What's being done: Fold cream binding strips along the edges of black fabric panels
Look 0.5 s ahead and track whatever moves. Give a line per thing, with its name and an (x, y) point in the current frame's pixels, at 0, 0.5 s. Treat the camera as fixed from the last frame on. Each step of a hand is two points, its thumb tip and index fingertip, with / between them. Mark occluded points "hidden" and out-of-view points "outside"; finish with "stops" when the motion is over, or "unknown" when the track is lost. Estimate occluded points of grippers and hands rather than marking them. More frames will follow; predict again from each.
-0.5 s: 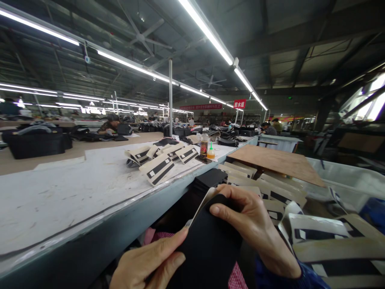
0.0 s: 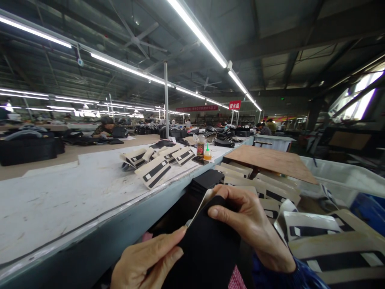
left hand: (179, 245)/(187, 230) (186, 237)/(192, 220)
right hand: (204, 208)/(217, 218) (198, 214)/(211, 225)

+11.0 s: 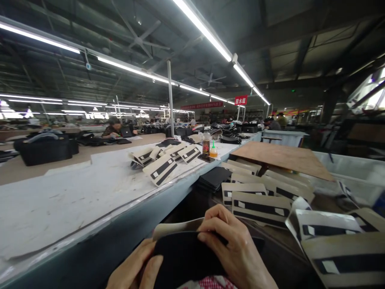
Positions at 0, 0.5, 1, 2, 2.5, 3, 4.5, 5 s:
black fabric panel with cream backing: (191, 254) (192, 264) (185, 254) (172, 266) (173, 267) (178, 265) (188, 262) (187, 262)
right hand: (198, 226)/(199, 238) (197, 238)/(201, 248) (200, 228)/(201, 240) unknown

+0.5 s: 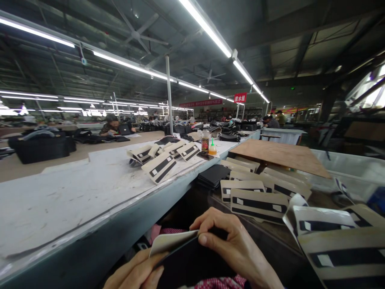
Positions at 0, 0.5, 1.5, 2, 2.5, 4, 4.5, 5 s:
black fabric panel with cream backing: (191, 259) (184, 249) (171, 262) (172, 263) (177, 261) (187, 258) (186, 258) (182, 252)
right hand: (196, 234)/(200, 244) (199, 224)/(200, 236) unknown

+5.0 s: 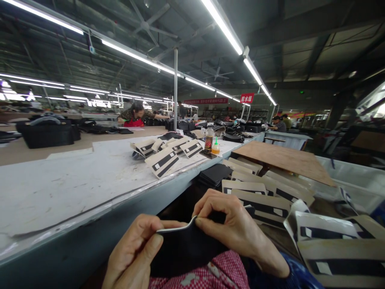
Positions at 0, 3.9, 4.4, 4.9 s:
black fabric panel with cream backing: (186, 249) (200, 259) (205, 255) (202, 252)
right hand: (199, 220)/(204, 232) (206, 222)/(218, 224) (205, 217)/(215, 218) (211, 214)/(220, 216)

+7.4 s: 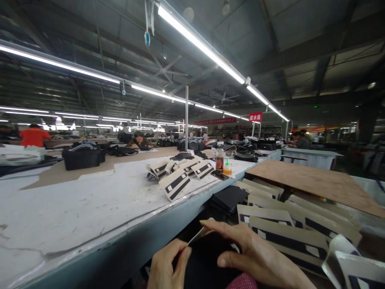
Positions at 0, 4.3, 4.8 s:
black fabric panel with cream backing: (206, 261) outside (227, 281)
right hand: (214, 259)/(197, 221) (214, 251)/(235, 271) (208, 244)/(232, 236)

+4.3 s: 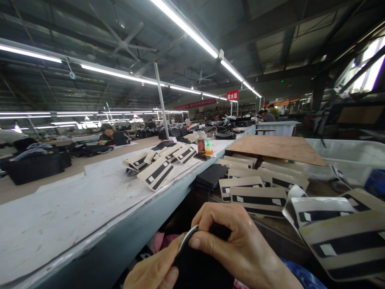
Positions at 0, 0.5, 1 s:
black fabric panel with cream backing: (200, 267) (197, 258) (187, 260)
right hand: (184, 234)/(204, 247) (177, 230)/(203, 215) (165, 233)/(178, 238)

